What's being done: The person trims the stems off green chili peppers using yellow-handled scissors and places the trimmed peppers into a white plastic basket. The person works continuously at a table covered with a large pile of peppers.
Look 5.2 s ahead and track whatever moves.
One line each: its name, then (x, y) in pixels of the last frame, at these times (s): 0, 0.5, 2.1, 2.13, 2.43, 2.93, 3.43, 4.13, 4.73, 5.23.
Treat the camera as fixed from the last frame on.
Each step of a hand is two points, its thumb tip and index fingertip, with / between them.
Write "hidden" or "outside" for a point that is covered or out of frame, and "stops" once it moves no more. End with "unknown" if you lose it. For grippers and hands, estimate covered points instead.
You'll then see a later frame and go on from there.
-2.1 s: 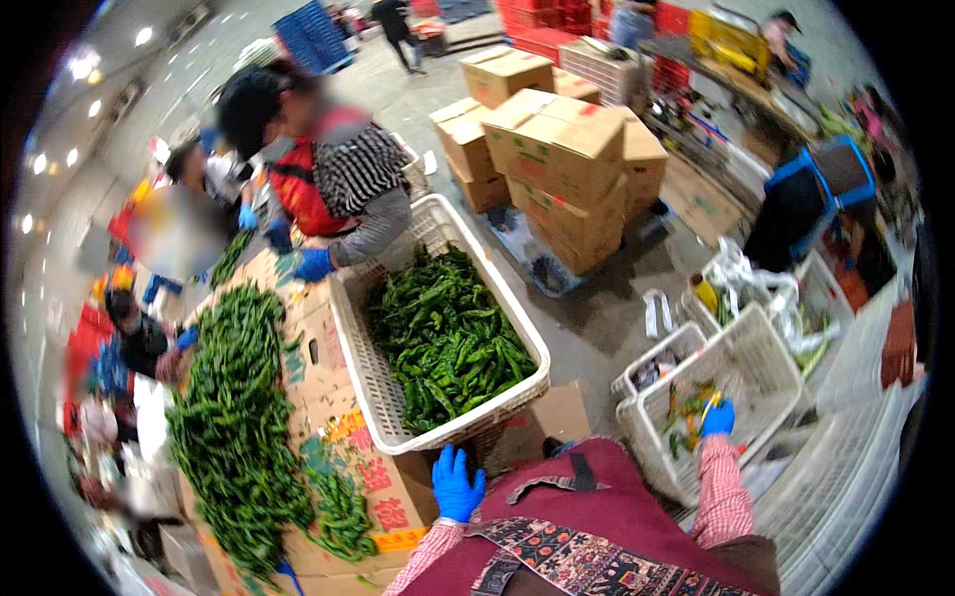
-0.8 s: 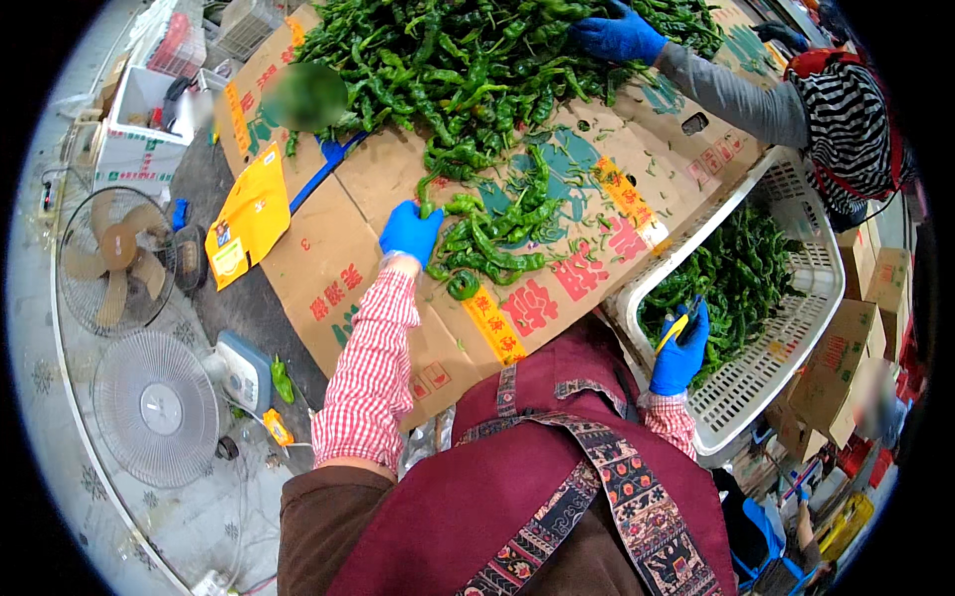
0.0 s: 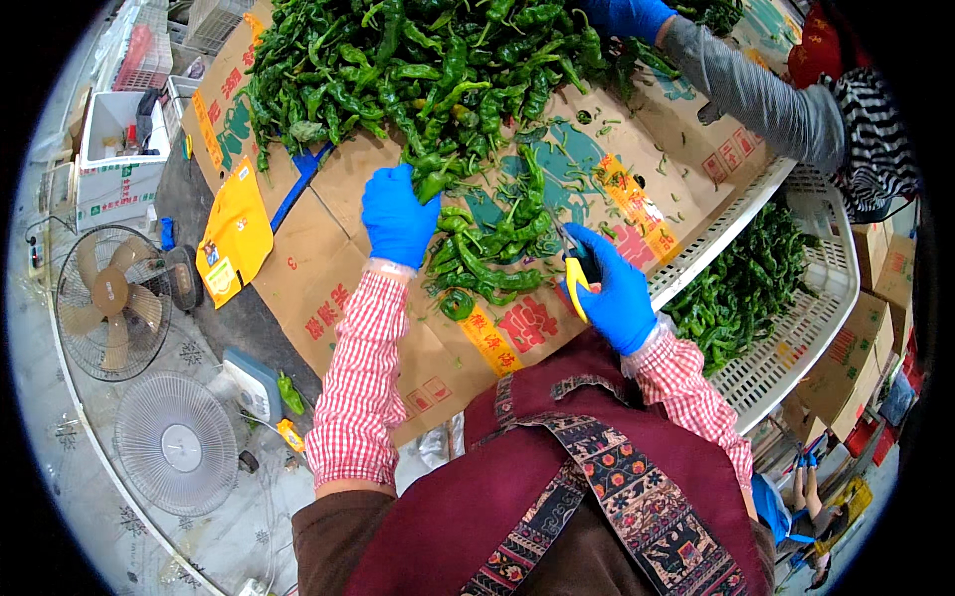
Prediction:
yellow-handled scissors: (575, 273) (533, 277) (576, 250) (589, 248) (734, 282) (687, 316) (536, 313) (569, 283) (623, 243) (570, 314)
bunch of green chili peppers: (427, 185) (454, 217) (471, 224) (473, 220) (627, 281) hidden hidden hidden hidden hidden
bunch of green chili peppers: hidden hidden hidden hidden hidden hidden (439, 219) (500, 241) (404, 228) (507, 292)
left hand: (436, 191)/(413, 168) (464, 230)/(432, 204) (490, 244)/(473, 211) (493, 242)/(480, 211) (648, 283)/(659, 279) (483, 218)/(480, 197) (431, 235)/(419, 220) (505, 248)/(495, 227) (439, 230)/(420, 215) (500, 287)/(508, 274)
right hand: (565, 276)/(576, 229) (514, 294)/(536, 226) (559, 255)/(564, 219) (570, 252)/(572, 221) (713, 272)/(711, 241) (672, 305)/(675, 283) (521, 325)/(540, 275) (552, 291)/(572, 258) (605, 247)/(603, 241) (553, 322)/(567, 315)

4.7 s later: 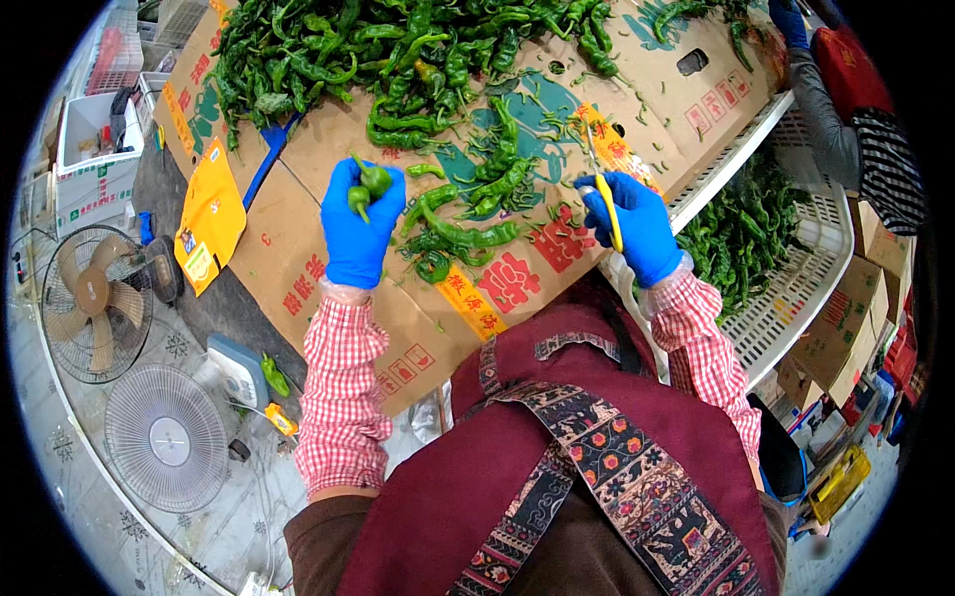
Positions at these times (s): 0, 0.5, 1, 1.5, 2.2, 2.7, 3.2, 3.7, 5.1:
yellow-handled scissors: (603, 189) (553, 270) (571, 255) (575, 258) (580, 263) (545, 268) (541, 262) (541, 304) (578, 269)
bunch of green chili peppers: (369, 188) (485, 250) (465, 217) (676, 277) hidden hidden hidden hidden hidden
bunch of green chili peppers: hidden hidden hidden hidden (488, 129) (447, 159) (457, 199) (448, 239) (465, 254)
left hand: (405, 186)/(385, 173) (477, 246)/(485, 231) (470, 237)/(459, 219) (698, 271)/(695, 257) (504, 143)/(473, 121) (402, 150)/(411, 141) (418, 208)/(434, 185) (443, 238)/(435, 216) (445, 250)/(454, 241)
right hand: (584, 193)/(582, 189) (535, 278)/(550, 272) (553, 258)/(556, 265) (558, 278)/(553, 280) (567, 265)/(561, 267) (534, 290)/(524, 267) (525, 283)/(520, 259) (528, 316)/(537, 286) (562, 276)/(562, 271)

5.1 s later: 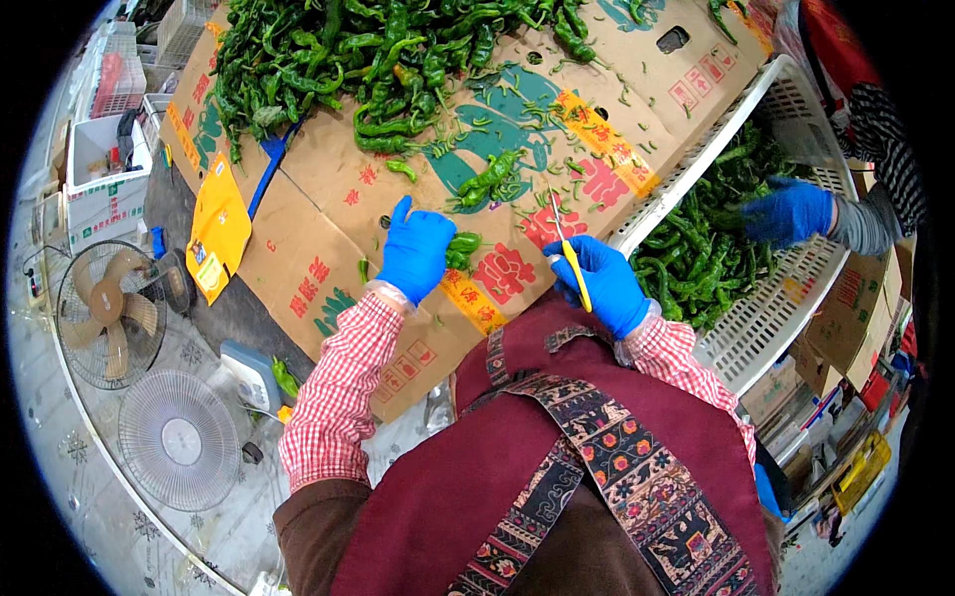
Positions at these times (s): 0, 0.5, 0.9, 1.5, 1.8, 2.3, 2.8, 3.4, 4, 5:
yellow-handled scissors: (569, 253) (520, 306) (525, 294) (605, 264) (658, 269) (725, 330) (716, 366) (661, 480) (739, 406) (541, 293)
bunch of green chili peppers: (460, 247) (373, 195) (408, 200) (498, 208) (566, 241) (669, 288) (697, 327) hidden hidden hidden
bunch of green chili peppers: hidden hidden hidden hidden hidden (507, 190) (507, 190) (507, 190) (496, 173) (473, 272)
left hand: (440, 244)/(448, 235) (364, 189)/(366, 169) (404, 195)/(401, 172) (503, 204)/(500, 188) (579, 239)/(582, 224) (690, 275)/(684, 271) (711, 321)/(702, 321) (647, 268)/(646, 246) (497, 185)/(483, 164) (480, 287)/(483, 269)
right hand: (552, 261)/(553, 257) (511, 329)/(487, 314) (504, 312)/(521, 270) (573, 263)/(619, 204) (626, 284)/(635, 238) (712, 324)/(740, 307) (707, 363)/(726, 345) (662, 476)/(665, 480) (739, 393)/(762, 387) (531, 303)/(542, 279)

